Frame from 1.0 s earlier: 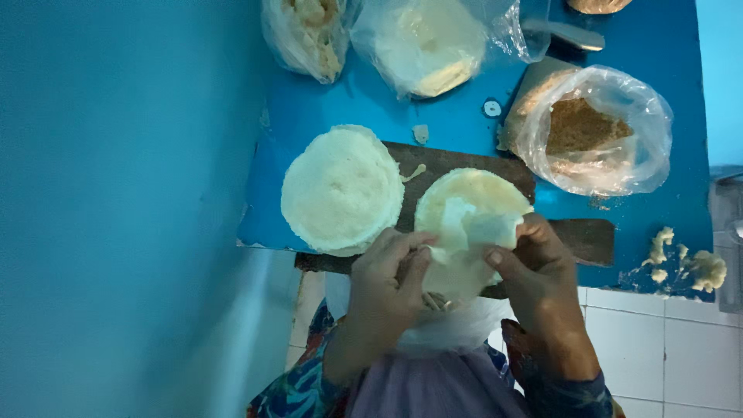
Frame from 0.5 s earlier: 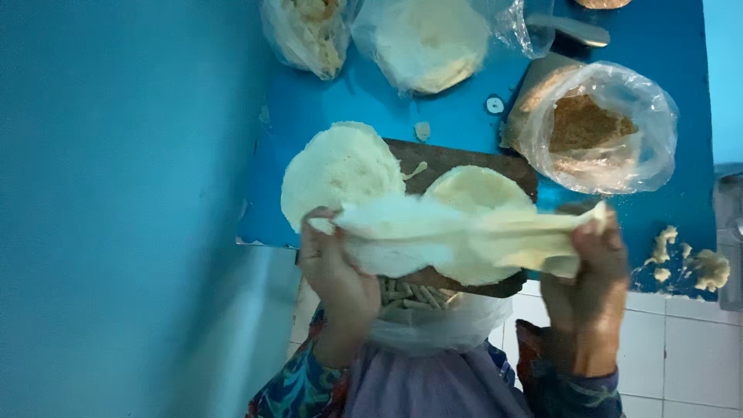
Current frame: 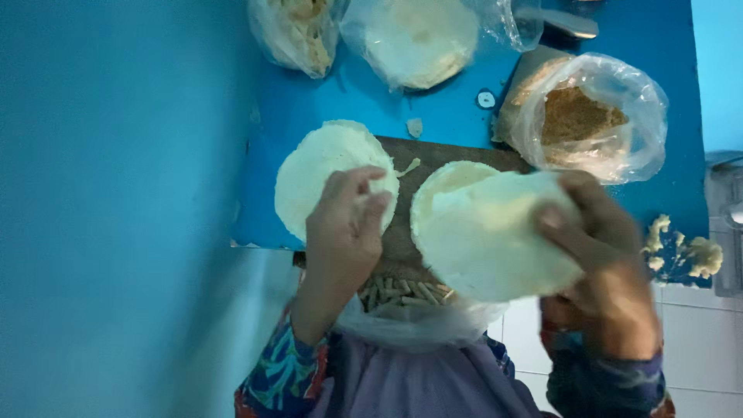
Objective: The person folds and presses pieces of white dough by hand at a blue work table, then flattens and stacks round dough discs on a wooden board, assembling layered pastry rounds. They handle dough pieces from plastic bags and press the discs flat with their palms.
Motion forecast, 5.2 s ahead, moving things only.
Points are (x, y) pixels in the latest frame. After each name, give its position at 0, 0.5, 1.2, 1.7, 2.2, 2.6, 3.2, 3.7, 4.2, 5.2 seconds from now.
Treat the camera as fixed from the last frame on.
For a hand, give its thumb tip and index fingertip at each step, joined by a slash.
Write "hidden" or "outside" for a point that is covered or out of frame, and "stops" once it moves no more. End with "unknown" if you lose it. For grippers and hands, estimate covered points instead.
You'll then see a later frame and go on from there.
thin round dough wrapper: (505, 236) (469, 230) (520, 271) (475, 229) (476, 224) (474, 250) (523, 171) (473, 221) (469, 218) (449, 204)
left hand: (383, 197)/(380, 179) (442, 232)/(438, 210) (458, 266)/(450, 255) (447, 196)/(442, 192) (447, 193)/(441, 179) (487, 240)/(494, 186) (472, 186)/(480, 175) (437, 267)/(435, 252) (432, 269)/(429, 249) (335, 216)/(329, 212)
right hand: (546, 217)/(544, 191) (494, 208)/(501, 191) (573, 271)/(576, 230) (507, 204)/(505, 180) (503, 210)/(504, 174) (497, 240)/(496, 232) (587, 193)/(587, 181) (511, 272)/(510, 261) (502, 278)/(488, 255) (371, 227)/(362, 213)

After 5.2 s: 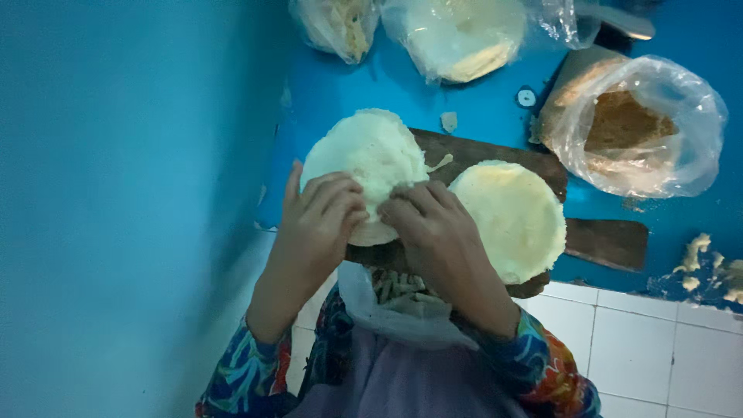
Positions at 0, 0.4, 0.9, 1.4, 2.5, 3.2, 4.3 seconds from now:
thin round dough wrapper: (363, 174) (430, 133) (529, 218) (531, 224) (508, 206) (526, 232) (503, 228)
thin round dough wrapper: hidden (414, 136) (493, 214) (492, 227) (240, 179) (361, 197) (361, 197)
left hand: (361, 209)/(355, 204) (393, 232)/(395, 221) (515, 271)/(505, 213) (487, 253)/(489, 235) (233, 213)/(211, 202) (524, 209)/(555, 181) (449, 284)/(459, 263)
right hand: (397, 223)/(389, 208) (467, 127)/(462, 131) (524, 235)/(521, 233) (513, 253)/(517, 240) (539, 192)/(536, 190) (556, 215)/(561, 198) (512, 289)/(513, 274)

